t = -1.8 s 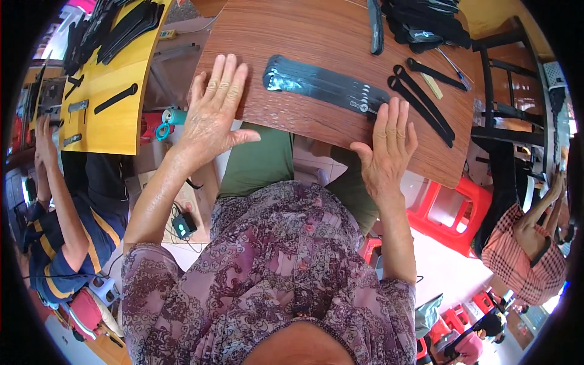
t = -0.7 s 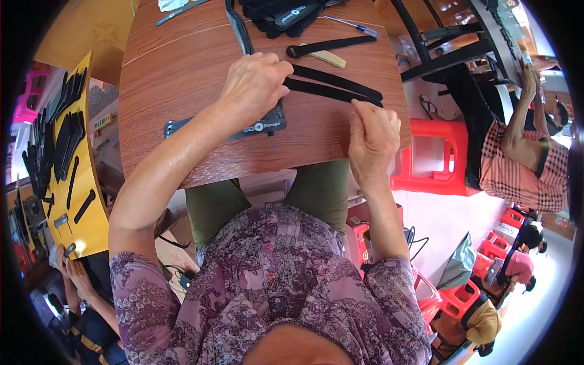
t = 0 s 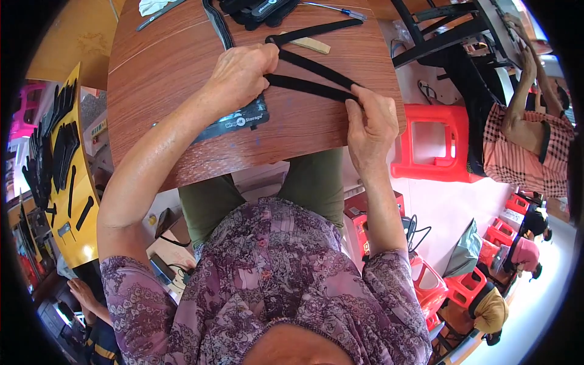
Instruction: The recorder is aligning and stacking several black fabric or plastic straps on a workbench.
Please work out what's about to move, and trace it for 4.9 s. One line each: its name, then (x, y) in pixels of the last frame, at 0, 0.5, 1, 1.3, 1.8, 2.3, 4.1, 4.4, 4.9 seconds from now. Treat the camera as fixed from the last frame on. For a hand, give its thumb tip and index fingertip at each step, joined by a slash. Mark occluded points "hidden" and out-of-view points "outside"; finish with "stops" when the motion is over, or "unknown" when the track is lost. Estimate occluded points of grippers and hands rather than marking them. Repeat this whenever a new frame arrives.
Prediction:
black hook-and-loop strap: (308, 87) (290, 79) (259, 99) (232, 134) (219, 167) (214, 151) (213, 134) stops
left hand: (264, 83)/(266, 67) (232, 69)/(236, 59) (176, 129)/(170, 119) (171, 174)/(164, 163) (175, 188)/(169, 172) (164, 169)/(166, 168) (161, 151)/(163, 157) stops
right hand: (349, 104)/(355, 89) (334, 103)/(341, 78) (318, 128)/(301, 102) (327, 129)/(293, 121) (280, 150)/(277, 137) (276, 133)/(277, 130) unknown

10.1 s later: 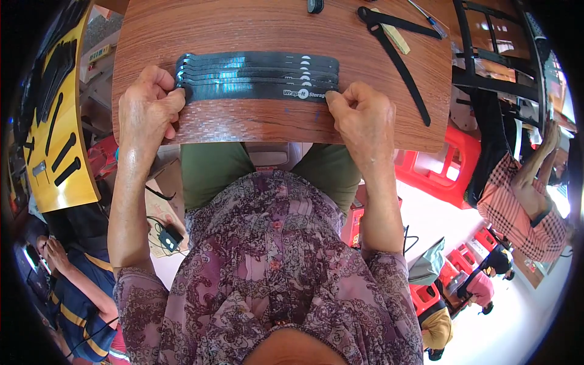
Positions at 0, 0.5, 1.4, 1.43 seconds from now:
left hand: (178, 91)/(172, 90) (178, 91)/(172, 94) (245, 153)/(236, 80) (245, 154)/(236, 80)
right hand: (333, 95)/(342, 106) (338, 96)/(344, 108) (282, 146)/(320, 84) (288, 146)/(330, 87)

